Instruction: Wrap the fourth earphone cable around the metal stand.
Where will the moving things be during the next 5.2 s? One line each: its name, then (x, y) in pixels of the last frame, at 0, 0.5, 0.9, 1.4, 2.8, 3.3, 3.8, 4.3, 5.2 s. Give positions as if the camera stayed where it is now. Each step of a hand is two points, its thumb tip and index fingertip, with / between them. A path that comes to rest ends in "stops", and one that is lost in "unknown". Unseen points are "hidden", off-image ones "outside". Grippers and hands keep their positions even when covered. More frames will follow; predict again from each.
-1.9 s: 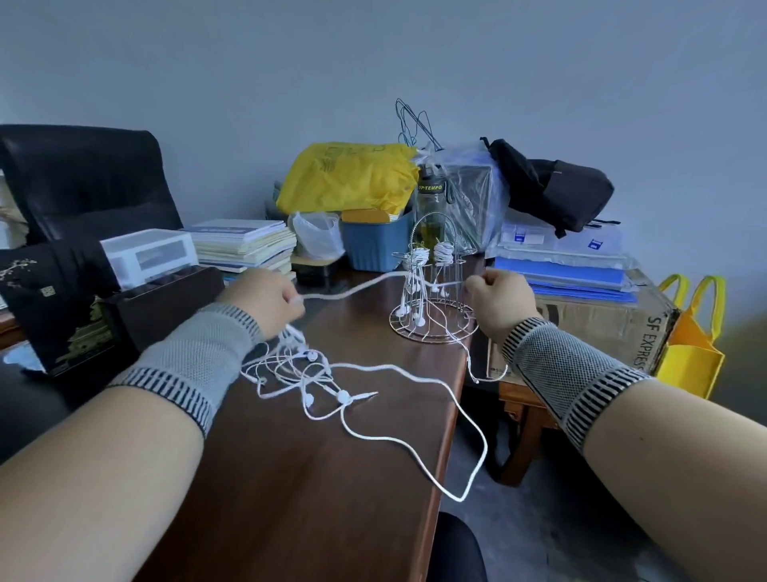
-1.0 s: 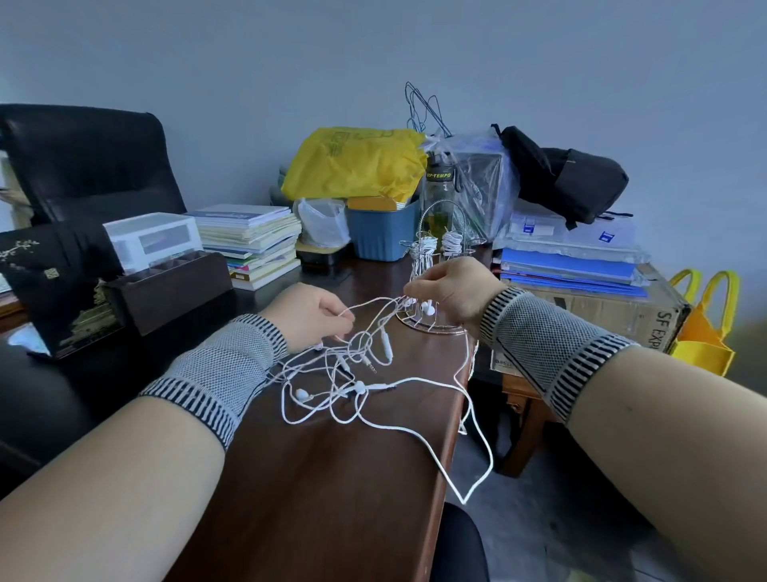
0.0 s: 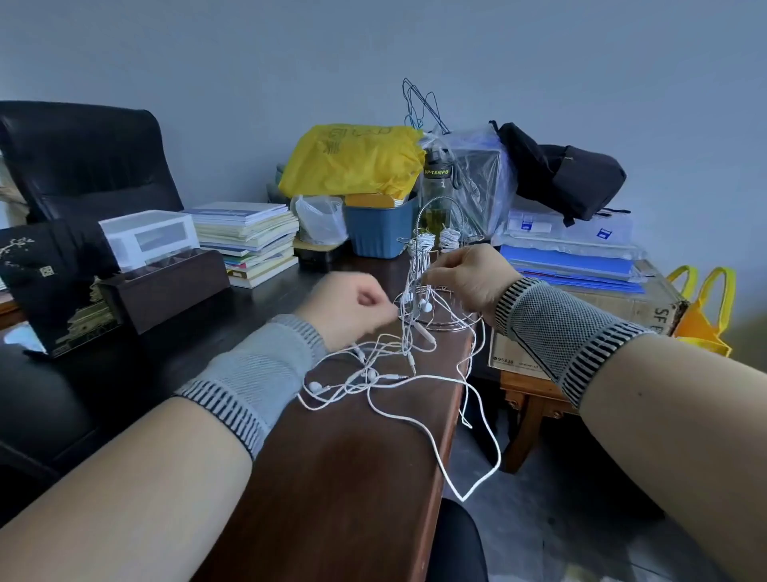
white earphone cable: (465, 324) (469, 333) (468, 333) (469, 331) (467, 326) (460, 329) (449, 400) (431, 353) (432, 366)
tangled bunch of white earphones: (366, 370) (359, 339) (323, 344) (333, 343) (348, 318) (354, 334) (350, 348) (329, 343) (290, 347)
left hand: (400, 309)/(391, 314) (353, 391)/(348, 395) (258, 320)/(251, 318) (353, 286)/(357, 294) (351, 254)/(351, 258) (362, 265)/(365, 280) (328, 306)/(335, 305) (262, 322)/(265, 319) (366, 343)/(364, 356)
right hand: (420, 277)/(427, 286) (425, 296)/(429, 302) (427, 282)/(431, 292) (443, 257)/(451, 265) (377, 230)/(390, 250) (383, 255)/(388, 268) (403, 316)/(403, 323) (431, 323)/(431, 325) (431, 321)/(430, 328)

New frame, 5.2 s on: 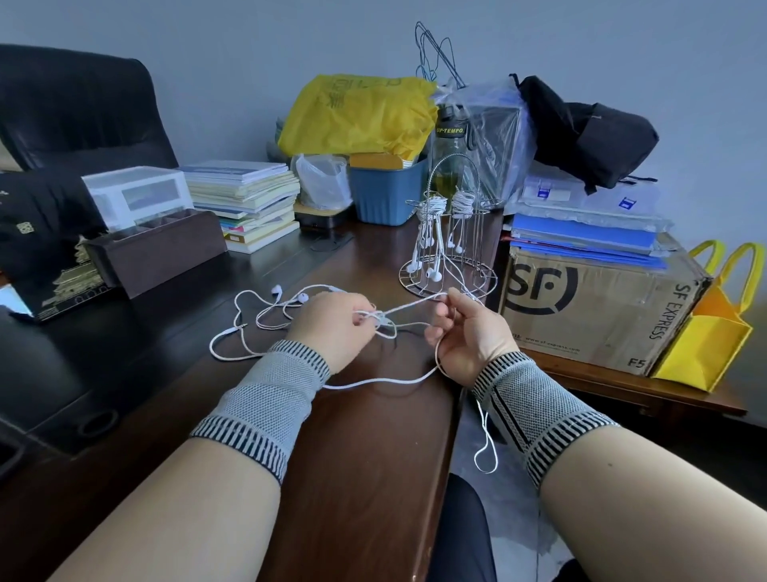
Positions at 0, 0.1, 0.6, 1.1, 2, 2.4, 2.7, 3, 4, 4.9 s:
white earphone cable: (441, 338) (449, 363) (459, 355) (461, 326) (447, 320) (467, 342) (462, 336) (464, 344) (464, 347) (478, 305)
tangled bunch of white earphones: (288, 314) (357, 313) (364, 322) (322, 306) (363, 313) (353, 329) (351, 327) (355, 326) (355, 322) (295, 322)
left hand: (370, 313)/(368, 327) (345, 296)/(351, 305) (359, 295)/(365, 307) (334, 258)/(332, 275) (380, 281)/(395, 273) (374, 273)/(378, 278) (376, 271)/(384, 278) (367, 279)/(375, 279) (354, 276)/(360, 269) (243, 261)/(253, 248)
right hand: (442, 291)/(441, 298) (436, 289)/(438, 300) (372, 285)/(388, 305) (392, 263)/(404, 271) (397, 246)/(400, 256) (412, 269)/(422, 268) (405, 269)/(418, 271) (397, 271)/(408, 269) (404, 278)/(399, 283) (449, 242)/(450, 256)

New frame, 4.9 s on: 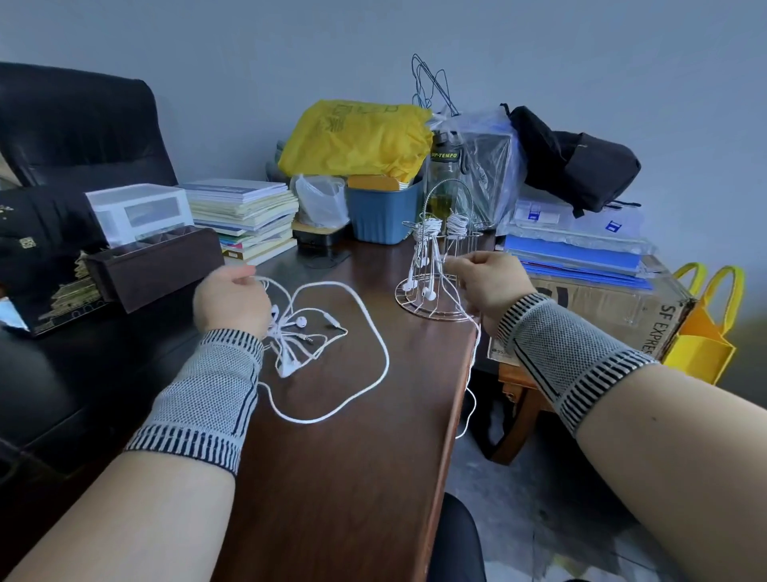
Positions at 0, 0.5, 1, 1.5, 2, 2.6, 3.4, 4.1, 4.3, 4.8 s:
white earphone cable: (472, 324) (486, 337) (498, 356) (517, 388) (528, 393) (511, 391) (450, 244) (440, 278) (440, 282) (436, 287)
tangled bunch of white earphones: (294, 338) (301, 319) stops
left hand: (245, 279)/(254, 266) (442, 261)/(456, 265) (365, 229)/(377, 227) (447, 275)/(446, 288) (448, 259)/(451, 262) (449, 258)/(446, 261) (431, 242)/(435, 239) (443, 244)/(452, 251) (450, 248)/(443, 253) (433, 268)/(433, 264)
right hand: (445, 263)/(446, 277) (454, 247)/(462, 255) (579, 252)/(588, 271) (606, 215)/(610, 229) (606, 212)/(637, 237) (535, 284)/(555, 308) (461, 246)/(455, 259) (426, 294)/(417, 304) (439, 298)/(434, 307) (442, 297)/(431, 287)

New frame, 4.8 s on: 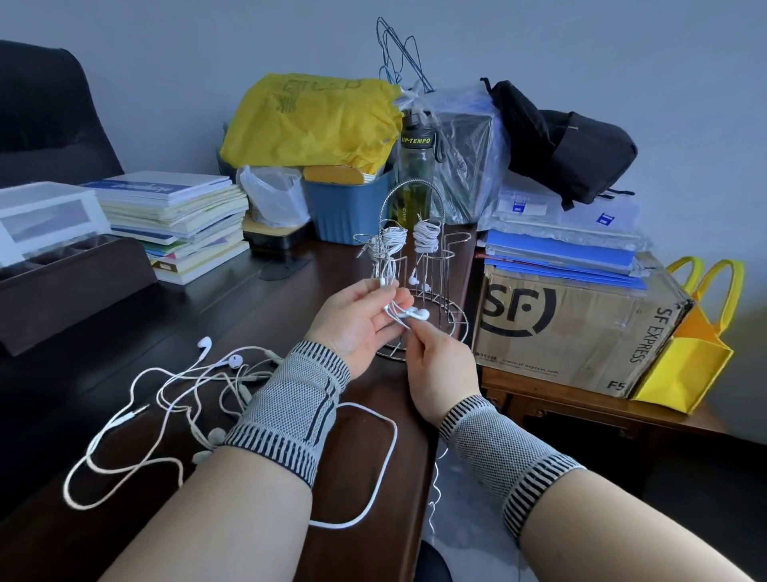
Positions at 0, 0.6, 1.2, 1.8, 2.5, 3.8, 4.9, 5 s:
white earphone cable: (401, 314) (380, 314) (399, 306) (399, 292) (417, 319) (401, 300) (408, 307) (407, 305)
left hand: (397, 291)/(396, 289) (383, 285)/(387, 282) (386, 293)/(388, 300) (384, 288)/(385, 290) (404, 311)/(410, 316) (378, 311)/(381, 301) (385, 300)/(382, 302) (385, 298)/(382, 293)
right hand: (409, 326)/(396, 312) (398, 343)/(379, 324) (421, 309)/(412, 318) (415, 290)/(416, 288) (439, 323)/(437, 320) (423, 308)/(434, 315) (449, 323)/(444, 338) (442, 322)/(436, 335)

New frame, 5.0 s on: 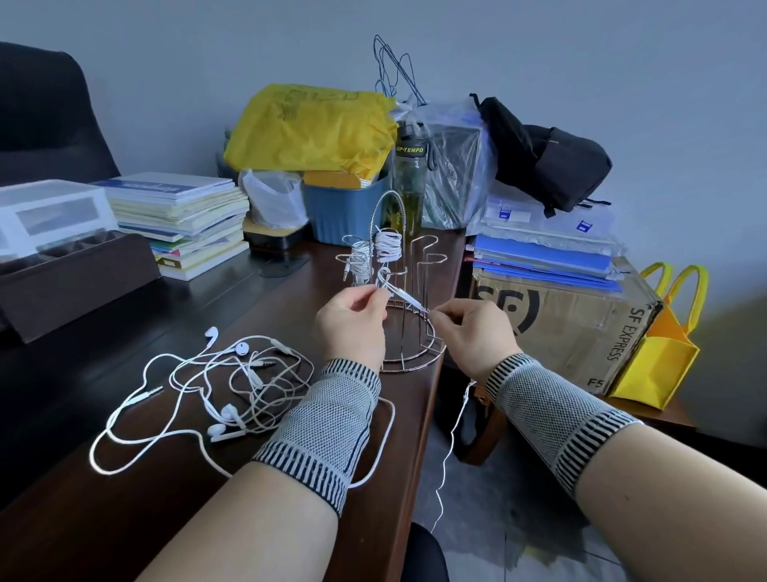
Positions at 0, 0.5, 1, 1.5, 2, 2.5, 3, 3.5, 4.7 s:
left hand: (383, 289)/(381, 285) (395, 298)/(406, 296) (398, 315)/(404, 295) (376, 304)/(398, 306) (392, 285)/(404, 307) (387, 293)/(394, 290) (391, 286)/(380, 256) (398, 289)/(395, 283) (403, 288)/(406, 295)
right hand: (434, 312)/(428, 324) (420, 301)/(421, 319) (412, 301)/(412, 315) (411, 295)/(411, 303) (406, 296)/(406, 307) (407, 299)/(409, 310) (409, 295)/(412, 304) (403, 302)/(409, 315) (414, 304)/(418, 318)

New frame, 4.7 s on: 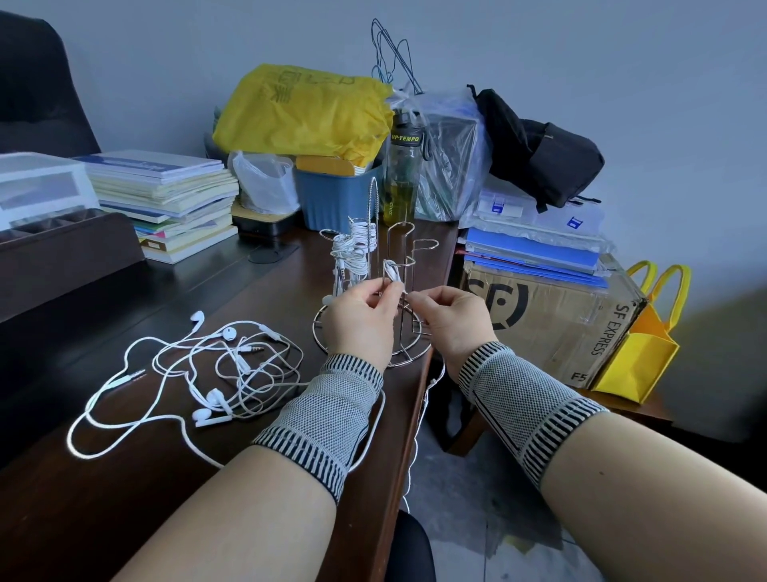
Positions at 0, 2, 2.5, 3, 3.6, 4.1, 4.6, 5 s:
white earphone cable: (393, 274) (434, 385) (393, 274) (395, 278) (396, 273) (397, 271) (434, 382) (396, 273)
left hand: (397, 276)/(400, 283) (375, 300)/(390, 310) (392, 278)/(397, 283) (382, 289)/(395, 285) (389, 279)/(398, 290) (389, 276)/(396, 284) (378, 293)/(393, 300) (388, 280)/(396, 282)
right hand: (406, 292)/(410, 307) (374, 255)/(376, 258) (411, 294)/(412, 303) (408, 304)/(413, 318) (433, 269)/(478, 286) (380, 243)/(395, 238) (388, 280)/(377, 283) (419, 297)/(420, 301)

